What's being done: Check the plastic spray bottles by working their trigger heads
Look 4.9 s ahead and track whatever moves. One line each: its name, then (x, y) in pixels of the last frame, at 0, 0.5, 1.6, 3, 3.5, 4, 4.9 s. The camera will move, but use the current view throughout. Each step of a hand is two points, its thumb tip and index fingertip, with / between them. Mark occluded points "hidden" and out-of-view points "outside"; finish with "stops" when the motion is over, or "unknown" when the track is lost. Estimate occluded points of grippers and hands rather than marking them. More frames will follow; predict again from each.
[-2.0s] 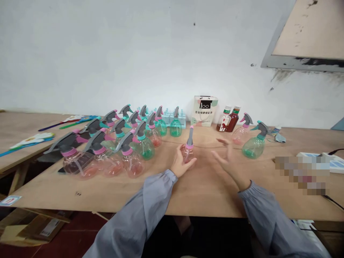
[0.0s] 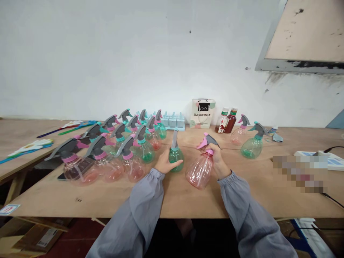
pink spray bottle: (202, 166) (202, 166) (200, 162) (278, 162) (275, 161) stops
green spray bottle with teal collar: (175, 154) (175, 154) (175, 154) (175, 155) (176, 155) (183, 156) (206, 163)
left hand: (181, 160)/(176, 144) (181, 160)/(175, 143) (181, 160)/(175, 143) (181, 160)/(175, 145) (181, 159)/(175, 145) (185, 161)/(181, 148) (139, 158)/(122, 147)
right hand: (206, 147)/(203, 143) (206, 149)/(203, 145) (206, 146)/(205, 144) (264, 163)/(285, 158) (264, 165)/(280, 162) (261, 167)/(269, 162) (201, 146)/(199, 140)

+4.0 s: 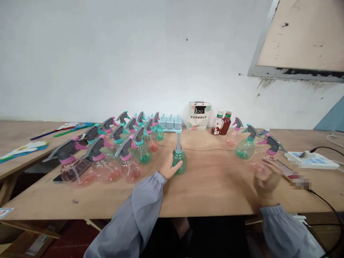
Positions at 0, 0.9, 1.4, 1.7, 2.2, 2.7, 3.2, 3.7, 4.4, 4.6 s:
green spray bottle with teal collar: (180, 158) (202, 163) (205, 161) (198, 166) (197, 168) (195, 167) (196, 166) (195, 164) (215, 150) (217, 146)
pink spray bottle: (130, 166) (129, 164) (171, 148) stops
left hand: (182, 162)/(178, 149) (137, 160)/(120, 149) (177, 150)/(172, 147) (176, 154)/(167, 142) (176, 156)/(169, 143) stops
right hand: (253, 167)/(260, 162) (197, 147)/(195, 142) (206, 145)/(206, 142) (200, 149)/(198, 144) (199, 152)/(196, 147) (198, 151)/(195, 145) (200, 150)/(199, 144) (200, 149)/(200, 144) (216, 137)/(218, 138) unknown

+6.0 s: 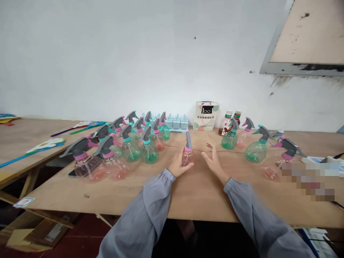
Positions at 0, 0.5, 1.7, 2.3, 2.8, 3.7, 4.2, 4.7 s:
pink spray bottle: (187, 153) (198, 158) (198, 165) (199, 166) (199, 166) (236, 157) (242, 152) (242, 151)
green spray bottle with teal collar: (149, 149) (148, 145) (173, 151) stops
left hand: (193, 164)/(187, 145) (161, 145)/(150, 137) (180, 152)/(170, 143) stops
right hand: (204, 151)/(208, 143) (194, 145)/(196, 136) (203, 150)/(201, 146) (202, 150)/(202, 148) (202, 149)/(202, 148) (237, 138)/(239, 139) (235, 153)/(248, 148) unknown

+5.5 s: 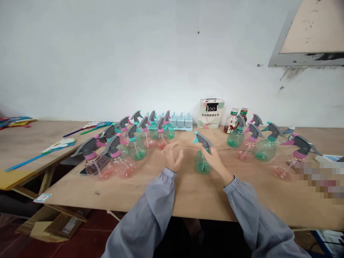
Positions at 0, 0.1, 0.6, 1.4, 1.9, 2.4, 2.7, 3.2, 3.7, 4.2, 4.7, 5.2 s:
green spray bottle with teal collar: (203, 158) (203, 157) (207, 160) (203, 167) (201, 165) (201, 166) (206, 166) (238, 168) (270, 170) (263, 160) stops
pink spray bottle: (162, 136) (162, 136) (163, 138) (172, 148) (172, 147) (172, 147) (172, 147) (172, 147) (172, 147) (172, 147) (192, 156) (212, 169)
left hand: (182, 151)/(178, 142) (168, 141)/(161, 135) (170, 143)/(160, 135) (178, 154)/(168, 146) (179, 154)/(170, 144) (179, 154)/(169, 144) (179, 154)/(169, 144) (179, 154)/(169, 144) (179, 154)/(169, 144) (179, 154)/(169, 144) (195, 166)/(190, 150) (174, 127)/(165, 122)
right hand: (199, 145)/(199, 145) (200, 146)/(201, 145) (205, 150)/(201, 141) (207, 150)/(205, 143) (206, 150)/(205, 143) (207, 150)/(208, 142) (214, 150)/(214, 144) unknown

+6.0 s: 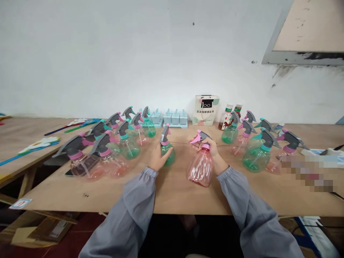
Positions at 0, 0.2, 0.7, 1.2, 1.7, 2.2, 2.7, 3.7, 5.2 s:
pink spray bottle: (201, 163) (200, 166) (198, 169) (195, 170) (196, 169) (205, 151) (211, 138) (216, 132) (215, 131)
green spray bottle with pink collar: (167, 149) (168, 150) (167, 149) (168, 149) (168, 149) (168, 149) (168, 149) (168, 150) (187, 156)
right hand: (202, 143)/(199, 138) (201, 145)/(199, 141) (199, 148)/(196, 145) (199, 148)/(196, 145) (201, 147)/(198, 142) (204, 141)/(203, 137) (202, 144)/(213, 134) (211, 139)/(224, 134) (180, 144)/(183, 131)

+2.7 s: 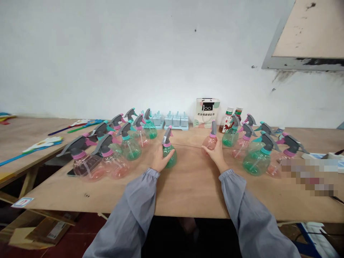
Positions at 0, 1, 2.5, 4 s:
pink spray bottle: (211, 140) (217, 135) stops
green spray bottle with pink collar: (169, 151) (168, 152) (188, 158) (185, 168)
pink spray bottle: (114, 161) (114, 161) (114, 161) (160, 145)
right hand: (202, 146)/(213, 136) (212, 141)/(224, 137) (180, 146)/(183, 133) (190, 149)/(189, 145)

